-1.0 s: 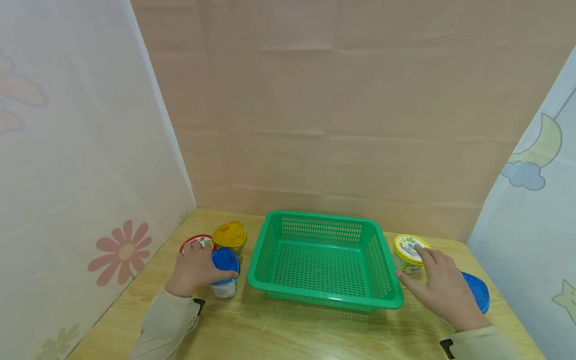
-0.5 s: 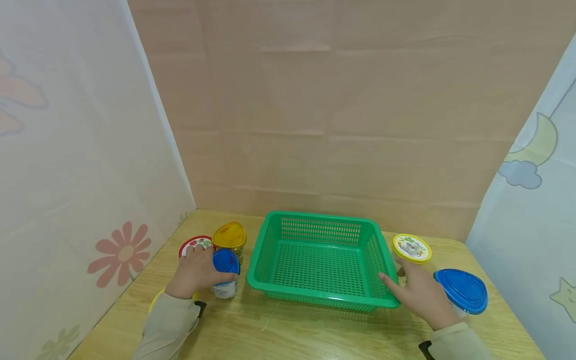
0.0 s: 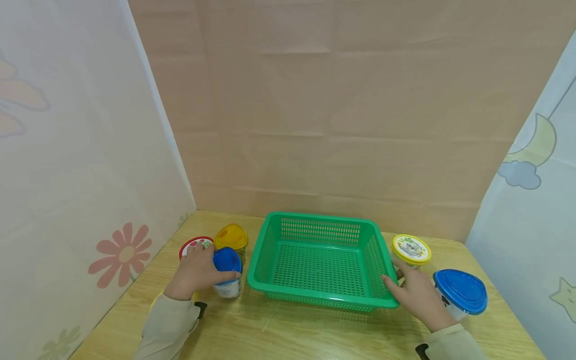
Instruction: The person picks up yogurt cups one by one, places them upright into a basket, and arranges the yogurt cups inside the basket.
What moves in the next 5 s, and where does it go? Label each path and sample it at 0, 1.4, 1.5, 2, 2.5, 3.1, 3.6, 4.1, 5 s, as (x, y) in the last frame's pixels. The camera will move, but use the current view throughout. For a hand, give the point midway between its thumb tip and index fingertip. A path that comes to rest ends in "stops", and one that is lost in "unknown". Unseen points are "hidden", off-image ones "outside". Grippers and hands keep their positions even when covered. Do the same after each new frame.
yogurt cup with blue triangular lid: (228, 273) (256, 222) (262, 219) (280, 222) (286, 230) (287, 237) stops
left hand: (228, 267) (258, 217) (263, 214) (284, 215) (294, 223) (294, 229) (293, 227) (293, 221) (261, 241)

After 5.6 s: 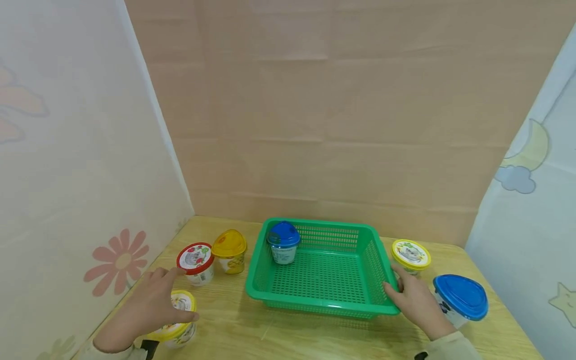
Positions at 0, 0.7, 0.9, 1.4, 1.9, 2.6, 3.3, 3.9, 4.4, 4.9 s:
yogurt cup with round yellow-rimmed koala lid: (177, 322) (177, 322) (179, 319) (183, 316) (192, 310) (209, 298) (222, 280) (232, 256) (252, 249) (267, 249)
left hand: (192, 299) (174, 314) (175, 316) (180, 315) (190, 308) (207, 298) (221, 276) (231, 253) (251, 245) (269, 245)

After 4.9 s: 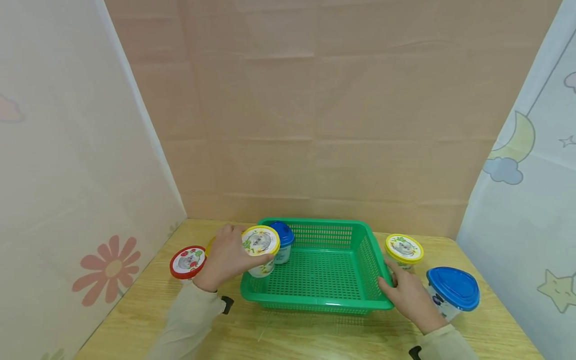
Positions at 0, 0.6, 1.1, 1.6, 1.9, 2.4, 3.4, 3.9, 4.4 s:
yogurt cup with round yellow-rimmed koala lid: (261, 250) (272, 254) (274, 264) (277, 271) stops
left hand: (263, 246) (274, 251) (275, 263) (279, 270) (278, 272) (279, 273) (255, 255) (215, 255) (195, 262)

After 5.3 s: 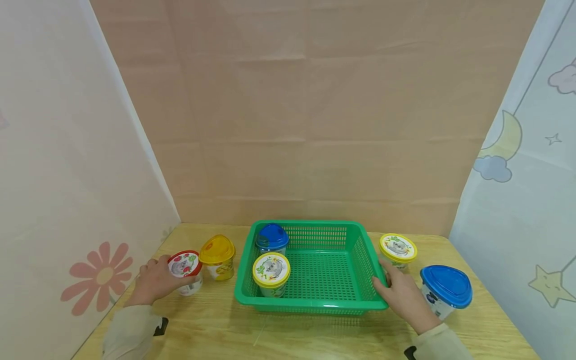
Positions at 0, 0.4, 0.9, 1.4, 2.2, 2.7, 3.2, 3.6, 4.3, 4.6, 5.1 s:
yogurt cup with round red-rimmed koala lid: (186, 272) (185, 272) (180, 273) (173, 266) (182, 238) (212, 233) (242, 227) (258, 226) (284, 235) (293, 238) (304, 249)
left hand: (183, 271) (182, 272) (177, 271) (169, 265) (181, 238) (211, 231) (244, 229) (263, 228) (288, 235) (298, 239) (310, 248)

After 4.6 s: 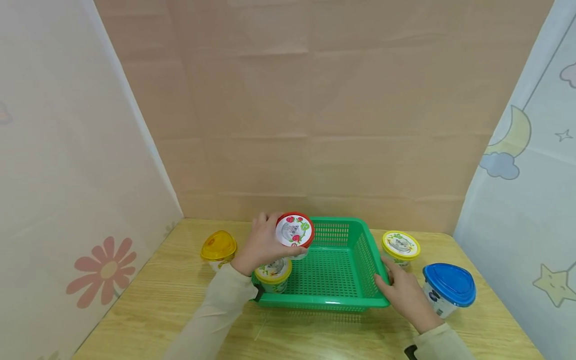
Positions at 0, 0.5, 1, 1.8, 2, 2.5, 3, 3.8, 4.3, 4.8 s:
yogurt cup with round red-rimmed koala lid: (294, 235) (306, 245) (313, 252) (311, 262) (311, 265) (312, 270) stops
left hand: (299, 236) (311, 245) (317, 252) (316, 261) (317, 263) (315, 269) (315, 272) (285, 240) (234, 240) (221, 243)

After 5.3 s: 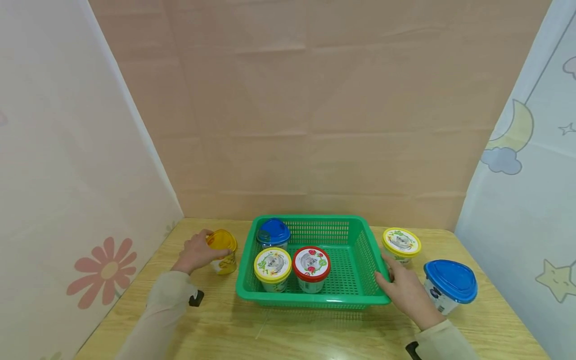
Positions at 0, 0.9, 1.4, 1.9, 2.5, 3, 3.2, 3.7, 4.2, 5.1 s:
yogurt cup with orange-yellow triangular lid: (222, 252) (222, 248) (223, 242) (225, 235) (230, 229) (231, 224) (234, 221) (248, 214) (268, 207) (300, 208)
left hand: (223, 246) (223, 241) (224, 235) (227, 228) (229, 221) (232, 215) (235, 211) (250, 205) (271, 197) (303, 201)

